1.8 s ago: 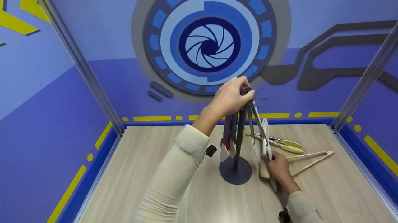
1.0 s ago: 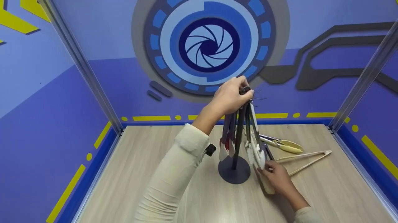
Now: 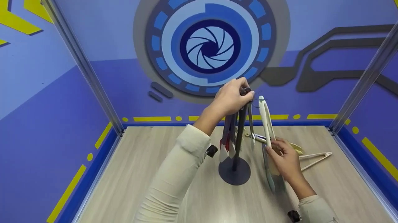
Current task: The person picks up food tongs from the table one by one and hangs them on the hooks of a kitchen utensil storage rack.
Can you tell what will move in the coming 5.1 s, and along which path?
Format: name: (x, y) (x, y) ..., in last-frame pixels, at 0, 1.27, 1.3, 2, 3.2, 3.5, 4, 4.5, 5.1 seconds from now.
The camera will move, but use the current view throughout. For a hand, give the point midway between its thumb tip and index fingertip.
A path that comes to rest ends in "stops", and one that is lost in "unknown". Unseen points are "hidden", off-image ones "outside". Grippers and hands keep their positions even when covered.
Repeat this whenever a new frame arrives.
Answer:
cream plastic tongs: (268, 129) (268, 118) (268, 118) (264, 120) (257, 119) (256, 118) (252, 119) (250, 119) (245, 127)
right hand: (268, 147) (267, 140) (267, 140) (268, 137) (258, 131) (258, 130) (254, 130) (251, 133) (273, 140)

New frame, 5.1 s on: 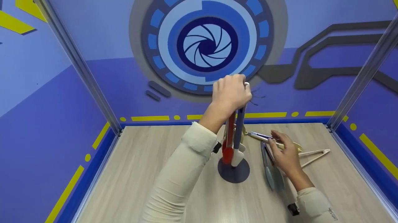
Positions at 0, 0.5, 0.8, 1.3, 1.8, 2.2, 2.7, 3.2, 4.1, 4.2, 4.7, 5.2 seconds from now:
cream serrated tongs: (308, 158) (308, 158) (308, 158) (300, 160) (300, 160) (300, 160) (301, 161) (303, 161) (311, 157) (311, 153) (293, 133) (275, 129)
right hand: (272, 138) (285, 148) (286, 152) (309, 156) (308, 158) (309, 158) (311, 158) (309, 159) (313, 154) (313, 150) (294, 130) (276, 129)

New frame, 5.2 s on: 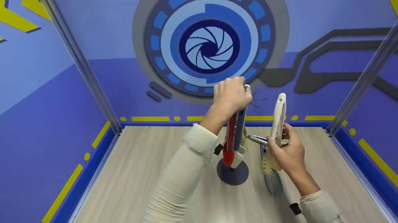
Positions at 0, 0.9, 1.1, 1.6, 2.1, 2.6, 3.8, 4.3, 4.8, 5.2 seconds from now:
cream serrated tongs: (275, 131) (264, 124) (263, 123) (260, 124) (259, 124) (255, 122) (253, 121) (252, 116) stops
right hand: (276, 132) (264, 124) (263, 123) (260, 124) (258, 126) (254, 125) (252, 124) (261, 131) (279, 145) (279, 154)

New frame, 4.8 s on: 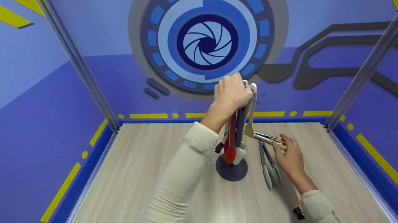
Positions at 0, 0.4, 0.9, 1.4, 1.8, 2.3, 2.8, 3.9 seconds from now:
teal-tipped metal tongs: (269, 165) (269, 165) (267, 164) (267, 164) (269, 165) (270, 164) (271, 166) (276, 159)
right hand: (278, 141) (278, 150) (268, 160) (267, 165) (267, 166) (268, 165) (268, 162) (271, 157)

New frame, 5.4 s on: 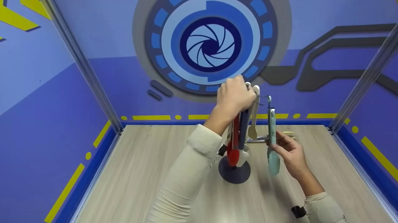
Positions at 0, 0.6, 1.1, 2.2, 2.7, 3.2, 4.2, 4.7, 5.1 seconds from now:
teal-tipped metal tongs: (272, 136) (272, 133) (273, 132) (262, 131) (259, 130) (257, 129) (258, 126) stops
left hand: (250, 90) (249, 90) (250, 90) (249, 91) (256, 91) stops
right hand: (274, 139) (274, 137) (274, 136) (265, 137) (262, 136) (260, 135) (261, 133) stops

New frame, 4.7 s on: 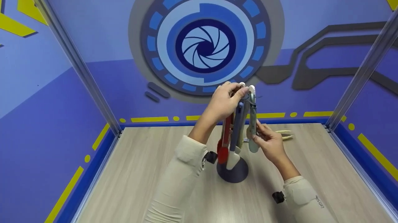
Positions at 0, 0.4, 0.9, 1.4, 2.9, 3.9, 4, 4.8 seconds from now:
yellow-tipped metal tongs: (276, 135) (276, 135) (276, 135) (276, 135) (271, 135) (270, 140) stops
right hand: (256, 130) (255, 130) (257, 132) (260, 138) (261, 141) (262, 145) (262, 146) (263, 149)

